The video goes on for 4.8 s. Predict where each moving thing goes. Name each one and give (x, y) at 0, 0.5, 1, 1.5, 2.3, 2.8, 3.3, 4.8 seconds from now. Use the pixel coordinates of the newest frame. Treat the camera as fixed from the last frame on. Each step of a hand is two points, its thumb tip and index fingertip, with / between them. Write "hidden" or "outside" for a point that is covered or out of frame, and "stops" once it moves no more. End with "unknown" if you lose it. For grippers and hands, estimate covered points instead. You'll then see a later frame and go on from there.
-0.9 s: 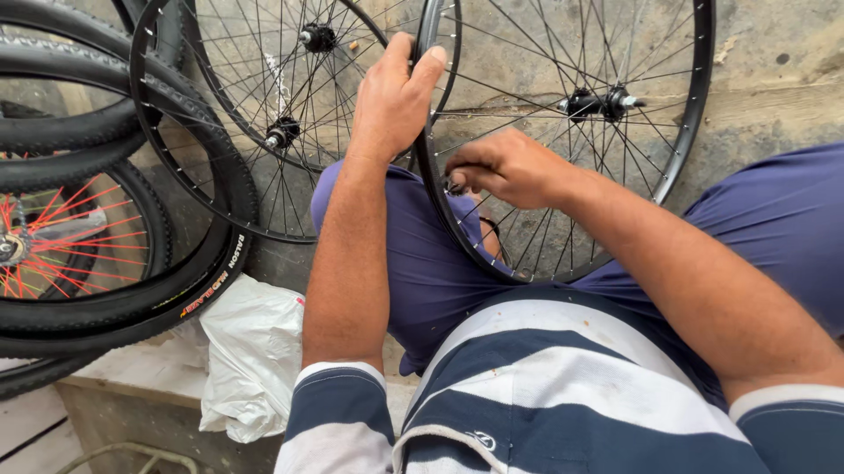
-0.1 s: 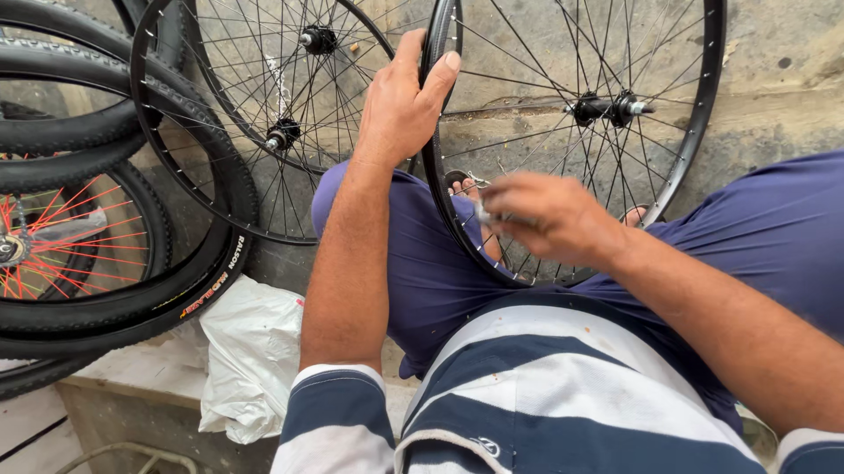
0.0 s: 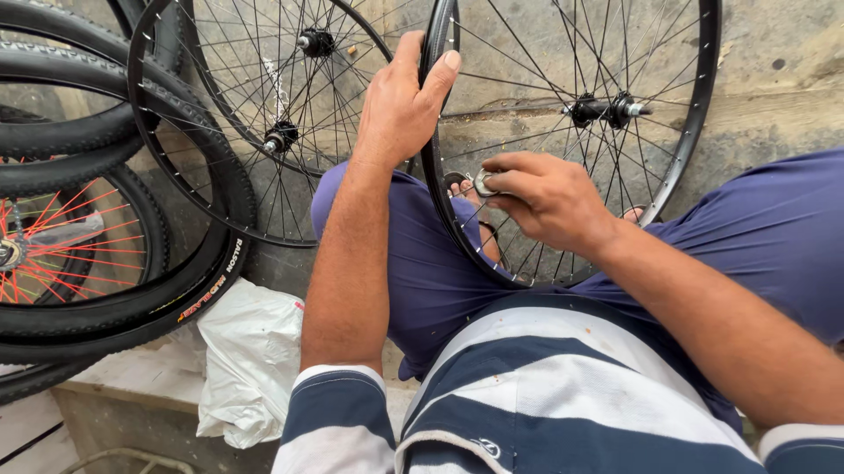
small round metal spoke wrench: (487, 183) (461, 193) (460, 195) (463, 195) (465, 197) (463, 190) (477, 210) (470, 194)
left hand: (452, 55)/(433, 46) (450, 47)/(430, 64) (452, 49)/(433, 58) (456, 50)/(434, 59) (457, 49)/(433, 61) (459, 54)/(433, 65) (461, 52)/(439, 30) (459, 59)/(431, 95)
right hand: (490, 211)/(487, 192) (465, 209)/(459, 184) (471, 204)/(463, 181) (469, 204)/(456, 176) (466, 202)/(461, 177) (466, 208)/(470, 190) (488, 235)/(489, 221) (470, 202)/(463, 185)

